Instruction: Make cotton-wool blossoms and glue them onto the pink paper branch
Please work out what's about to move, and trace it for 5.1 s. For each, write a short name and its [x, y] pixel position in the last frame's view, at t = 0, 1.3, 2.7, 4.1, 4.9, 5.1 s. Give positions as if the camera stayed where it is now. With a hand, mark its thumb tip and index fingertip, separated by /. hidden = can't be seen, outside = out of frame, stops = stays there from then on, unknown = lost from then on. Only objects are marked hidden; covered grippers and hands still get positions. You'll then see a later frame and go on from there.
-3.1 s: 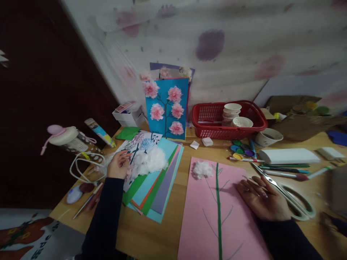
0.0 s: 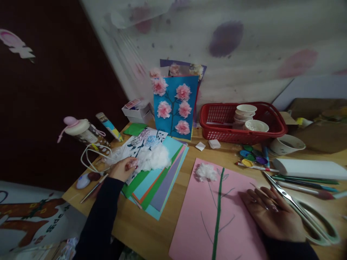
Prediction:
thin wooden stick: [263, 194] [249, 191] [267, 216] [274, 225] [271, 225] [264, 226]
small pale pink tissue square: [133, 164] [222, 196] [234, 199] [232, 198] [228, 193] [224, 194]
left hand: [134, 166]/[136, 161] [225, 205]/[221, 180] [226, 202]/[224, 177] [230, 199]/[216, 181] [228, 197]/[214, 179] [223, 195]/[209, 180]
right hand: [269, 188]/[276, 202] [267, 197]/[249, 198] [243, 202]/[251, 206] [245, 206]/[256, 212] [244, 210]/[249, 210] [239, 214]/[244, 213]

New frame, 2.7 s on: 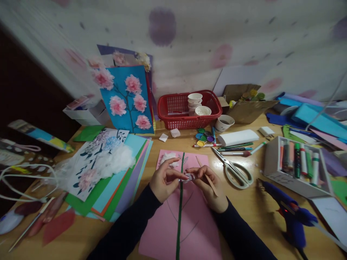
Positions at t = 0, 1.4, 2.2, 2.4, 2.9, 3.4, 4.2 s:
thin wooden stick: [209, 182] [212, 188] [210, 188] [205, 191] [198, 168] [199, 164] [188, 166]
small pale pink tissue square: [188, 177] [185, 177] [182, 173] [179, 175] [163, 172] [170, 167] [170, 161]
left hand: [182, 182]/[179, 160] [184, 178]/[174, 166] [182, 177]/[173, 165] [179, 177]/[169, 167] [165, 176]/[157, 164] [172, 170]/[167, 156] [170, 167]/[169, 151]
right hand: [193, 177]/[200, 178] [193, 181]/[201, 182] [192, 184]/[196, 182] [189, 189]/[192, 186] [210, 162]/[193, 166] [201, 153]/[192, 163] [181, 160]/[183, 168]

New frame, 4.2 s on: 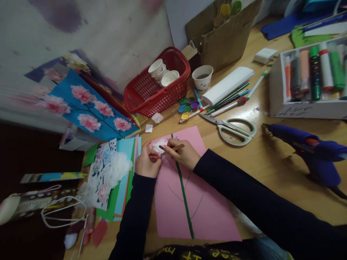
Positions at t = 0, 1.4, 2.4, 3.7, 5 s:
thin wooden stick: [173, 149] [179, 144] hidden [248, 157] [218, 144]
left hand: [160, 156]/[153, 142] [147, 168]/[148, 164] [113, 181]/[117, 175] [92, 200]/[106, 197] [72, 190]/[79, 186]
right hand: [162, 147]/[170, 153] [171, 132]/[170, 151] unknown

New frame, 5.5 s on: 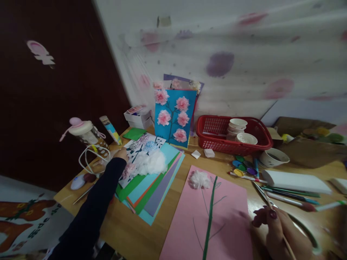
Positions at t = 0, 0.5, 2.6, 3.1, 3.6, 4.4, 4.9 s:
thin wooden stick: [279, 230] [290, 246] hidden hidden hidden hidden hidden
small pale pink tissue square: hidden [144, 164] [159, 193] [190, 212] [193, 230] [192, 233] [192, 226]
left hand: [131, 153]/[129, 150] [148, 163]/[145, 163] [167, 198]/[165, 183] [197, 219]/[195, 210] [200, 235]/[198, 234] [196, 235]/[196, 242] [196, 229]/[193, 230]
right hand: [269, 212]/[256, 222] [279, 221]/[256, 224] unknown

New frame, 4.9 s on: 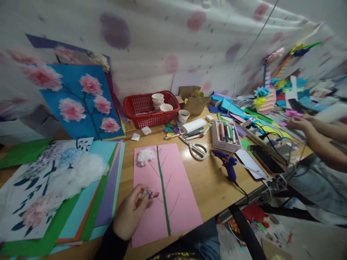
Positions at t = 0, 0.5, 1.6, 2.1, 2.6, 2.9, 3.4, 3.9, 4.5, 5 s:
thin wooden stick: hidden [246, 190] [228, 182] hidden hidden hidden hidden hidden hidden hidden
small pale pink tissue square: [149, 194] [158, 186] [159, 192] [161, 193] [160, 189] [161, 182] [159, 179] [154, 180] stops
left hand: [152, 193]/[152, 195] [160, 181]/[159, 184] [159, 186]/[158, 188] [161, 189]/[160, 191] [159, 184]/[157, 187] [160, 179]/[158, 181] [156, 180]/[156, 177] [149, 183]/[156, 177] [148, 180]/[151, 174] [152, 177]/[145, 171]

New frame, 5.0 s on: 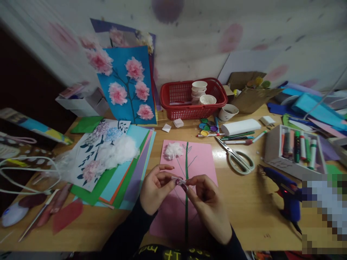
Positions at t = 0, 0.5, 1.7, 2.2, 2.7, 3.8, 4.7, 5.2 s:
thin wooden stick: hidden hidden hidden [201, 187] [195, 184] [202, 157] stops
small pale pink tissue square: [181, 182] [181, 186] [182, 183] [183, 183] [182, 183] [176, 169] [182, 156] [179, 156]
left hand: [179, 180]/[172, 169] [181, 185]/[177, 170] [180, 181]/[170, 161] [180, 181]/[172, 163] [182, 181]/[176, 163] [177, 168]/[166, 149] [179, 153]/[186, 134] [177, 153]/[185, 134]
right hand: [186, 185]/[188, 184] [187, 187]/[189, 186] [186, 188]/[185, 187] [190, 186]/[182, 185] [188, 187]/[181, 182] [209, 142]/[194, 156] [206, 141]/[194, 153] [204, 144]/[193, 157]

